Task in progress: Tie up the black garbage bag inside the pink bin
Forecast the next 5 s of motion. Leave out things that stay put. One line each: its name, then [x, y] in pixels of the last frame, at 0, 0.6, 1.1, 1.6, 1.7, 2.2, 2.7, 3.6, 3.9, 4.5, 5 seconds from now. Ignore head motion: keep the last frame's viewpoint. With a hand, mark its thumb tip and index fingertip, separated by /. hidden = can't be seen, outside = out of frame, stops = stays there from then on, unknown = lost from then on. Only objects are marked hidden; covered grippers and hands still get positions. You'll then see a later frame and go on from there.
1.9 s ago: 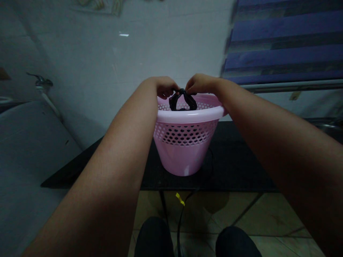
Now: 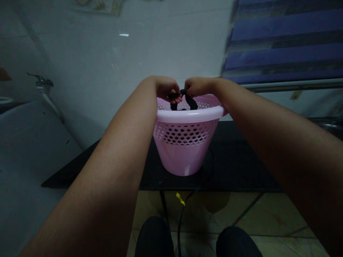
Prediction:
left hand: [180, 95]/[183, 98] [180, 94]/[179, 92] [181, 94]/[178, 90] [179, 92]/[179, 91] [180, 93]/[178, 90] [177, 92]/[177, 92] [176, 90]/[176, 90] [176, 92]/[175, 91] [177, 91]/[175, 90] stops
right hand: [188, 97]/[187, 97] [184, 90]/[183, 92] [184, 88]/[184, 92] [185, 84]/[185, 90] [185, 85]/[186, 91] [183, 86]/[188, 91] stops

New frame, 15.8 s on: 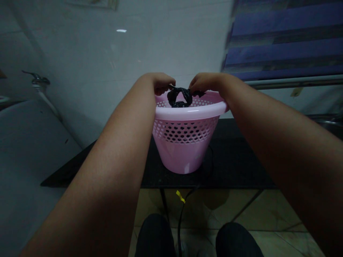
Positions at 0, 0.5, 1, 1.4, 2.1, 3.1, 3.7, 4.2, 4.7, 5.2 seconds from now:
left hand: [175, 88]/[171, 87] [176, 93]/[174, 91] [175, 94]/[176, 95] [177, 98]/[178, 100] [174, 93]/[174, 91] [173, 88]/[173, 86] [172, 88]/[172, 85] stops
right hand: [189, 95]/[189, 95] [188, 93]/[191, 97] [189, 95]/[189, 96] [188, 94]/[191, 97] [186, 89]/[188, 93] [187, 84]/[188, 88] stops

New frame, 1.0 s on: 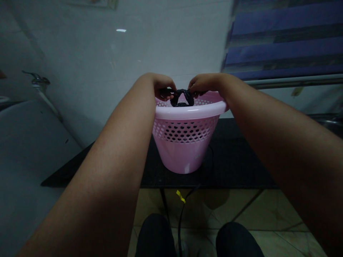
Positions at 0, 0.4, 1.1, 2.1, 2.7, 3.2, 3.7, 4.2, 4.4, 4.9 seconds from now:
left hand: [176, 93]/[176, 95] [177, 97]/[178, 99] [174, 93]/[174, 91] [173, 88]/[173, 85] [172, 88]/[172, 84] stops
right hand: [189, 95]/[189, 96] [188, 94]/[191, 97] [186, 88]/[188, 92] [187, 84]/[189, 88] [187, 84]/[189, 88] [187, 85]/[189, 88] [187, 85]/[190, 87] stops

